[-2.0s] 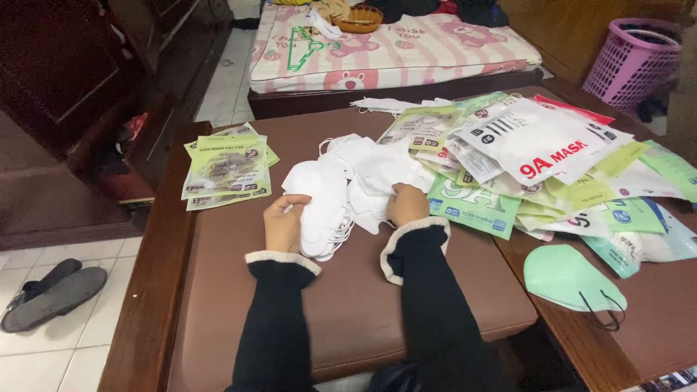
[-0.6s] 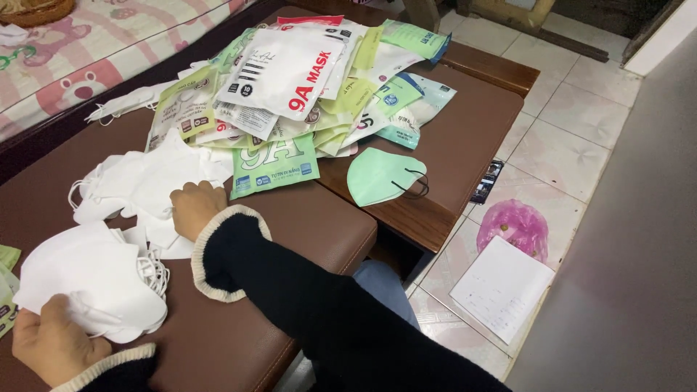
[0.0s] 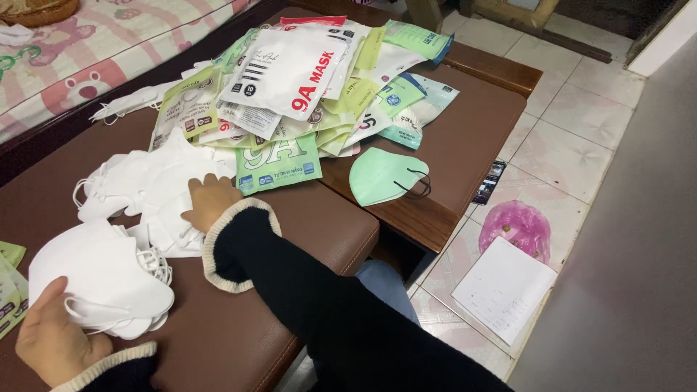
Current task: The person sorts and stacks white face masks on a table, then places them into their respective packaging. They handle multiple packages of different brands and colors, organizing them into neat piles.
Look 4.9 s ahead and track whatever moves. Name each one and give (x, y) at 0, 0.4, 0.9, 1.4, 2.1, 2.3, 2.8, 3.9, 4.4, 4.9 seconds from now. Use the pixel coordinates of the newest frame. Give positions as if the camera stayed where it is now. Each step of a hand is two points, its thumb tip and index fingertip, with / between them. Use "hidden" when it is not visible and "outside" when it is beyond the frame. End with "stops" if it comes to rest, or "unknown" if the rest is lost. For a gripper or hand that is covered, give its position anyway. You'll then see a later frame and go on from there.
stack of white face masks: (100, 278) (101, 279) (97, 280) (94, 278) (102, 281) (102, 281) (92, 282) (90, 310) (68, 292) (78, 291)
white folded face mask: (174, 198) (173, 190) (173, 194) (170, 193) (170, 197) (169, 192) (96, 191) (87, 301) (52, 289) (62, 288)
white folded face mask: hidden hidden hidden hidden hidden hidden hidden (146, 200) (166, 205) (135, 185)
left hand: (87, 320)/(68, 292) (73, 301)/(62, 281) (67, 304)/(59, 283) (64, 305)/(58, 283) (64, 285)/(57, 277) (65, 284)/(59, 276) (51, 291)/(47, 280) outside/(56, 265) outside/(7, 305) (9, 306)/(19, 302)
right hand: (184, 212)/(197, 194) (196, 200)/(191, 206) (190, 214)/(198, 198) (171, 178)/(167, 177) (179, 218)/(187, 198) (189, 211)/(193, 203) (153, 179)/(153, 172) (103, 320)/(87, 286) (182, 221)/(194, 180) (169, 177)/(172, 170)

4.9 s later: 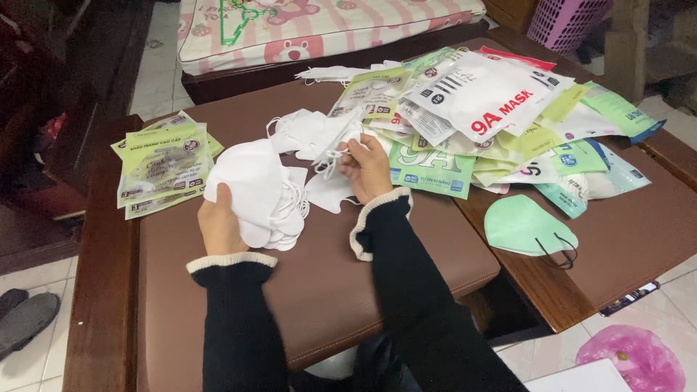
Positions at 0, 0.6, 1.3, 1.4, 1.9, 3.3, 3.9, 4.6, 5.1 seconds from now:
stack of white face masks: (255, 193) (271, 202) (266, 199) (266, 198) (276, 193) (222, 175) (229, 183) (247, 190) (251, 192)
white folded face mask: (332, 136) (289, 175) (272, 171) (272, 174) (289, 188) hidden hidden hidden hidden
white folded face mask: hidden hidden hidden hidden hidden (285, 201) (290, 189) (282, 188) (275, 188)
left hand: (222, 180)/(221, 181) (261, 177)/(250, 178) (243, 171)/(240, 171) (248, 171)/(245, 170) (266, 178)/(255, 171) (191, 182)/(208, 159) (200, 181)/(207, 166) (245, 190)/(235, 209) unknown
right hand: (349, 140)/(352, 137) (315, 165)/(325, 168) (299, 168)/(297, 173) (294, 173)/(293, 177) (289, 193)/(300, 159) (312, 165)/(320, 160) (303, 177)/(308, 169) (287, 178)/(300, 151) (256, 237)/(259, 207)

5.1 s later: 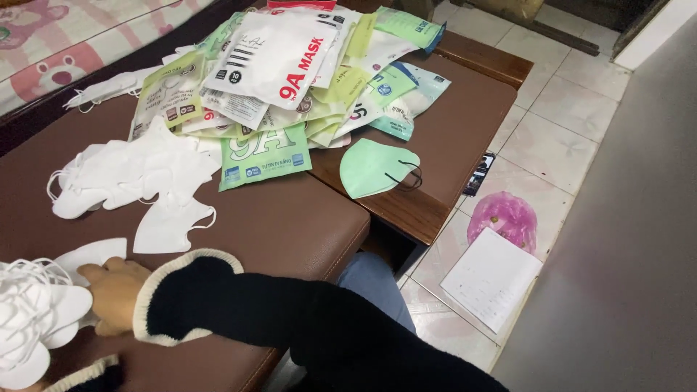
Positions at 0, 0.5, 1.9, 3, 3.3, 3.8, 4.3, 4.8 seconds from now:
stack of white face masks: (39, 293) (46, 292) (77, 272) (5, 313) (5, 314) outside (50, 303) (22, 298)
white folded face mask: (93, 261) (127, 174) (61, 259) outside outside outside hidden hidden
white folded face mask: hidden hidden hidden (133, 270) (131, 268) (127, 217) (54, 280) (41, 276)
white folded face mask: hidden hidden hidden hidden hidden (113, 288) (121, 274) (128, 262)
right hand: (99, 331)/(85, 294) (159, 204)/(138, 175) (110, 208)/(110, 203) (129, 258)/(129, 229) (133, 237)/(135, 236) (147, 182)/(147, 175) (108, 224)/(107, 217) (140, 241)/(135, 238)

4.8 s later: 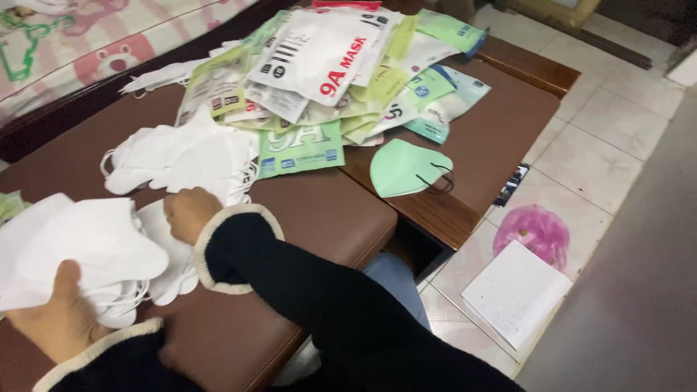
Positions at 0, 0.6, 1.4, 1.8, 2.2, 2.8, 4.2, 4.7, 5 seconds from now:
stack of white face masks: (76, 259) (85, 261) (98, 251) (98, 249) (113, 240) (14, 276) (111, 243) (110, 242) outside
white folded face mask: (166, 237) (154, 183) (113, 222) (133, 197) (110, 241) outside hidden hidden hidden
white folded face mask: hidden hidden hidden hidden hidden (172, 244) (105, 235) (105, 235) hidden
left hand: (72, 262)/(17, 259) (69, 268)/(45, 263) (78, 235)/(45, 245) (78, 238)/(51, 248) (117, 229)/(81, 233) (1, 277)/outside (109, 242)/outside (60, 242)/(92, 231) outside
right hand: (176, 220)/(172, 217) (184, 164)/(184, 158) (155, 180)/(157, 171) (171, 161)/(175, 161) (136, 208)/(145, 180) (167, 236)/(164, 196) (137, 210)/(149, 206) (134, 209)/(144, 202) (138, 230)/(141, 205)

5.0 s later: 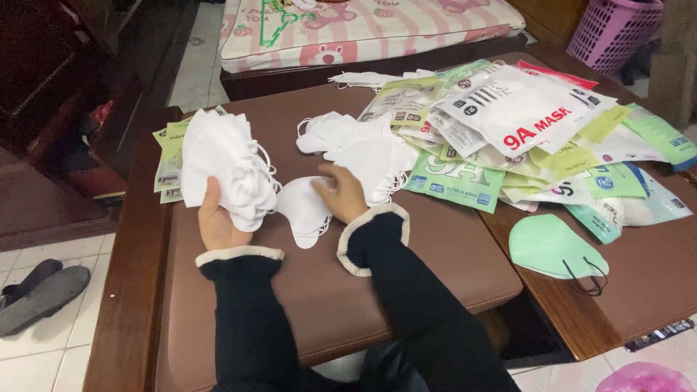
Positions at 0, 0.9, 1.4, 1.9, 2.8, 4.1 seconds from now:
stack of white face masks: (227, 167) (298, 179) (297, 181) (293, 181) stops
white folded face mask: (305, 207) (316, 168) (315, 173) (363, 127) (372, 169) (365, 167)
left hand: (211, 175)/(227, 158) (286, 170)/(285, 178) (287, 166)/(284, 178) (281, 164)/(284, 180) (300, 179)/(274, 178) (303, 182)/(289, 179)
right hand: (314, 182)/(322, 165) (339, 161)/(344, 155) (342, 166)/(355, 150) (373, 146)/(379, 146) (379, 174)/(398, 156) (377, 171)/(395, 154)

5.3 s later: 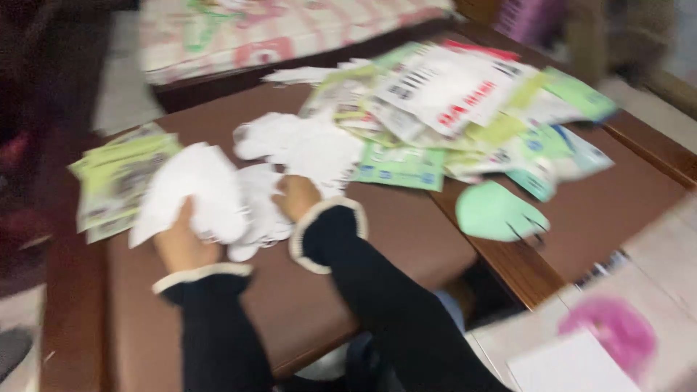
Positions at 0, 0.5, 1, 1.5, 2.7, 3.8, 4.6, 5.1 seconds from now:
stack of white face masks: (194, 196) (222, 191) (208, 205) (200, 207) (172, 206) (157, 209) (151, 217) (144, 220)
white folded face mask: (261, 201) (233, 174) (207, 199) hidden hidden hidden hidden hidden
white folded face mask: hidden hidden (255, 203) (257, 166) (171, 203) hidden hidden hidden
left hand: (202, 217)/(182, 190) (200, 194)/(196, 190) (189, 204)/(193, 199) (210, 219)/(185, 219) (151, 208)/(154, 205) (141, 206)/(147, 209) (137, 217)/(136, 221) (138, 205)/(127, 226)
right hand: (273, 196)/(279, 184) (267, 173)/(267, 167) (261, 205)/(268, 192) (283, 171)/(277, 166) (272, 209)/(275, 190) (267, 205)/(265, 187) (276, 211)/(272, 203) (273, 210)/(275, 194)

